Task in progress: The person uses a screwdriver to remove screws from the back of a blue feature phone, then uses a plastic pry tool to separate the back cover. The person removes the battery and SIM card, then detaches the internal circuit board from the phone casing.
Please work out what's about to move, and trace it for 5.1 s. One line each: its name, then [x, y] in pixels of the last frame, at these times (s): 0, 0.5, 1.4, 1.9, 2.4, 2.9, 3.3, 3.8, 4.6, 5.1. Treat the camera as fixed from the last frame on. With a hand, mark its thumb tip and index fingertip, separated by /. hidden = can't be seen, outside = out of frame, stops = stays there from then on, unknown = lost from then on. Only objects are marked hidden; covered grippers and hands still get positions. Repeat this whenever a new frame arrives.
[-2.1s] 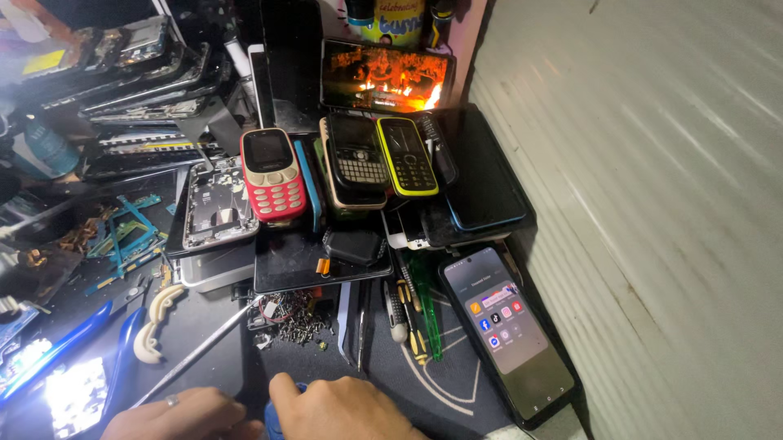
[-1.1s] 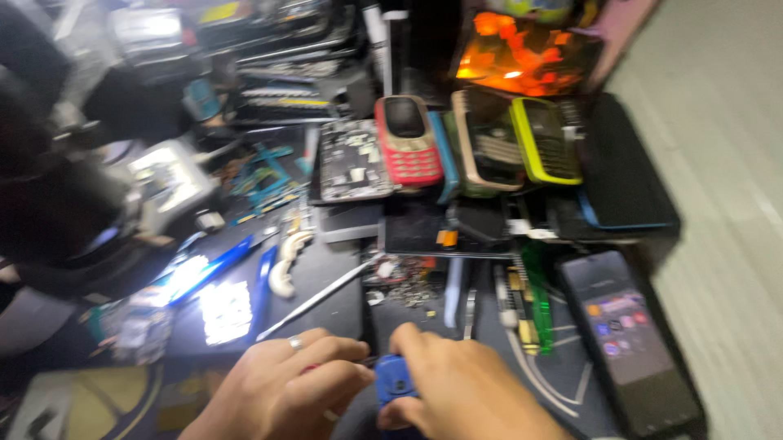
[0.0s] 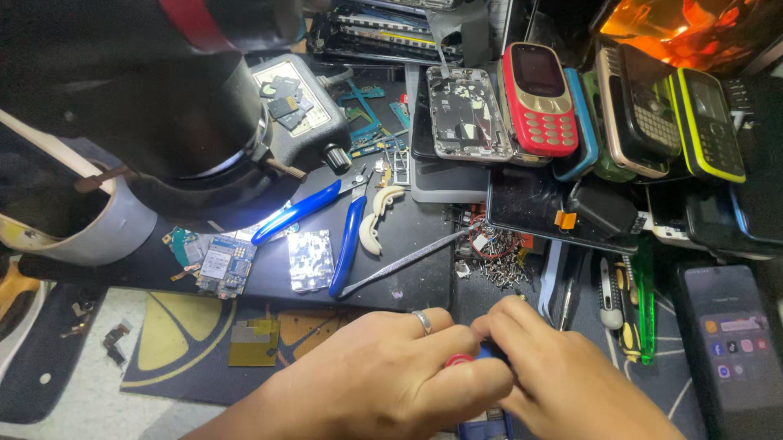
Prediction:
blue feature phone: [485, 422] [482, 412] [480, 416] [482, 421] [478, 433] [478, 433] [476, 429] [481, 427] [504, 386] [486, 373]
metal precision screwdriver with red cap: [460, 362] hidden hidden hidden [475, 376] hidden hidden hidden hidden hidden
left hand: [477, 406]/[484, 380] [471, 391]/[511, 361] [465, 368]/[473, 341] [472, 406]/[495, 399] [467, 417]/[496, 416] [462, 430]/[500, 422] [487, 422]/[507, 406] [489, 424]/[512, 412] [483, 424]/[502, 395] [457, 397]/[478, 384]
right hand: [487, 383]/[483, 336] [475, 383]/[489, 340] [477, 392]/[488, 347] [488, 372]/[486, 344] [493, 380]/[485, 344] [481, 394]/[480, 358] [487, 391]/[462, 355] [489, 379]/[480, 351] [493, 399]/[489, 355] [489, 369]/[484, 357]

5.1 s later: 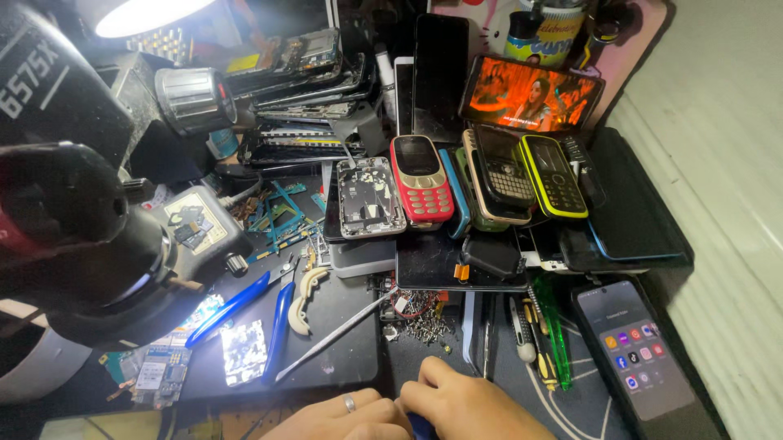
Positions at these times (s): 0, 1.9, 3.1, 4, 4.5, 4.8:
blue feature phone: [422, 428] [403, 401] hidden outside outside outside
right hand: [425, 423]/[419, 411] [406, 412]/[403, 398] [398, 409]/[396, 386] [406, 410]/[404, 399] [398, 415]/[398, 392] [391, 407]/[387, 391]

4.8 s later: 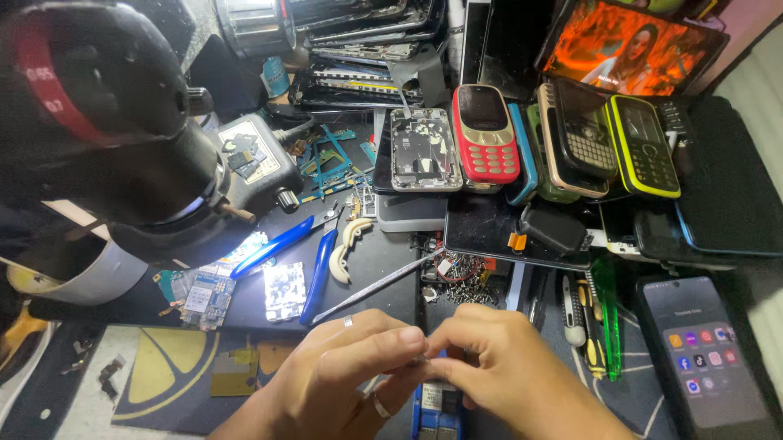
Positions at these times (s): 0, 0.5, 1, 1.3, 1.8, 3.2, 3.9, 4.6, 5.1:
blue feature phone: [437, 403] [435, 402] [433, 397] [457, 347] [533, 338] [547, 327] [575, 321] [555, 328] [556, 323]
metal precision screwdriver with red cap: [391, 370] [379, 369] [351, 362] [330, 368] [451, 316] [464, 325] [474, 314] [454, 315] [453, 308]
left hand: [425, 370]/[400, 329] [418, 374]/[345, 350] [396, 366]/[312, 345] [363, 386]/[265, 373] [455, 334]/[412, 320] [445, 351]/[449, 332] [452, 343]/[459, 306] [456, 335]/[452, 303] [440, 315]/[442, 301]
right hand: [429, 370]/[426, 354] [474, 302]/[471, 288] [423, 429]/[438, 337] [447, 370]/[442, 322] [551, 250]/[469, 255] [539, 251]/[477, 258] [563, 245]/[494, 244] [534, 254]/[474, 257] [543, 252]/[481, 256]

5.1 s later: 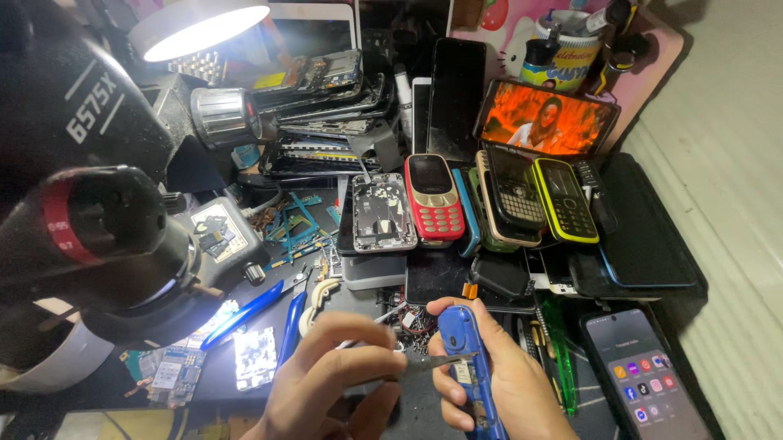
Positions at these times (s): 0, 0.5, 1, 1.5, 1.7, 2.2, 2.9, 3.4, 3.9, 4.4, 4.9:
blue feature phone: [472, 373] [466, 374] [469, 374] [499, 362] [491, 368] [491, 366] [497, 344] [494, 347] [496, 347] [492, 347] [491, 361]
metal precision screwdriver with red cap: [399, 365] [393, 369] [391, 367] [356, 338] [379, 344] [382, 351] [444, 424] [450, 429] [455, 436] [456, 435] [442, 437]
left hand: [389, 373]/[387, 360] [396, 380]/[382, 356] [383, 371]/[376, 355] [369, 343]/[359, 333] [378, 350]/[372, 338] [375, 355]/[362, 343] outside/[429, 435] outside outside/[448, 428] outside/[451, 432] outside/[438, 435]
right hand: [483, 303]/[432, 310] [475, 300]/[427, 309] [482, 297]/[430, 308] [534, 296]/[479, 287] [523, 295]/[466, 285] [520, 288]/[462, 285] [520, 286]/[463, 263] [515, 288]/[461, 267] [515, 288]/[461, 268] [513, 289]/[459, 270] [512, 304]/[461, 283]

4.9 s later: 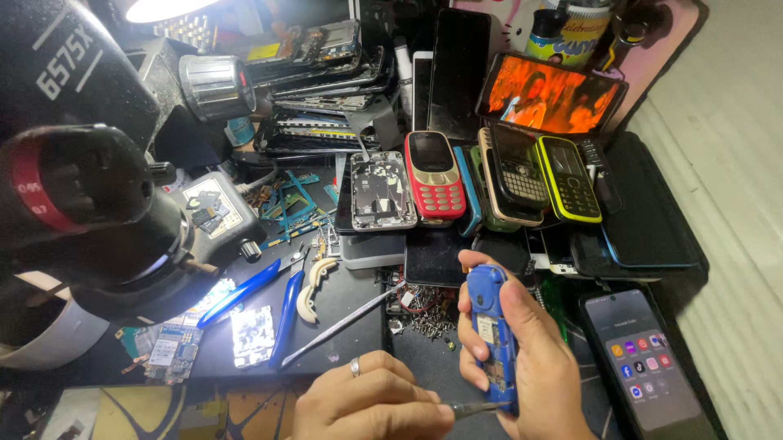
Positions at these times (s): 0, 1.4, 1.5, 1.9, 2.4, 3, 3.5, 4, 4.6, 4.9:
blue feature phone: [494, 337] [506, 323] [504, 323] [508, 321] [512, 318] [487, 334] [495, 320] [499, 308] [519, 290] [514, 291]
metal precision screwdriver with red cap: [444, 412] [427, 376] [429, 379] [430, 375] [400, 355] [389, 329] [381, 327] [379, 323] [428, 383] [427, 385]
left hand: [441, 435]/[440, 410] [425, 388]/[432, 352] [430, 386]/[432, 353] [425, 383]/[426, 354] [397, 348]/[394, 332] [386, 328]/[380, 320] [375, 322]/[369, 314] [375, 325]/[366, 314] [429, 390]/[421, 386] [429, 392]/[423, 389]
right hand: [517, 280]/[464, 259] [537, 266]/[482, 244] [536, 267]/[482, 243] [541, 265]/[485, 241] [547, 263]/[493, 239] [525, 280]/[473, 249] [531, 267]/[477, 239] [553, 263]/[490, 232] [555, 251]/[496, 238] [551, 252]/[492, 242]

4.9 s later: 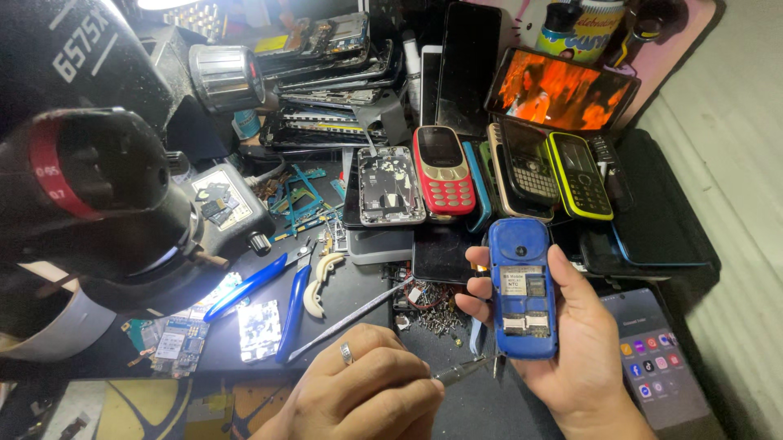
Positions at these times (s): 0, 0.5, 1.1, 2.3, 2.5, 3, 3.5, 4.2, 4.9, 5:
blue feature phone: [522, 288] [516, 291] [515, 304] [515, 302] [518, 299] [515, 297] [523, 295] [528, 293] stops
metal precision screwdriver with red cap: [437, 381] [447, 383] [443, 385] [427, 364] [421, 363] [413, 360] [418, 359] [418, 359] [370, 342] [371, 324]
left hand: [438, 388]/[433, 385] [435, 418]/[442, 411] [432, 412]/[444, 392] [440, 373]/[442, 342] [436, 378]/[442, 337] [438, 368]/[433, 328] [433, 355]/[432, 333] [436, 361]/[431, 347] [394, 337]/[388, 324] [377, 323]/[370, 307]
right hand: [562, 250]/[501, 239] [554, 254]/[497, 247] [552, 270]/[503, 230] [551, 268]/[504, 231] [554, 263]/[507, 228] [556, 262]/[507, 226] [567, 261]/[517, 221] [572, 258]/[525, 221] [577, 256]/[529, 217] [574, 258]/[523, 221]

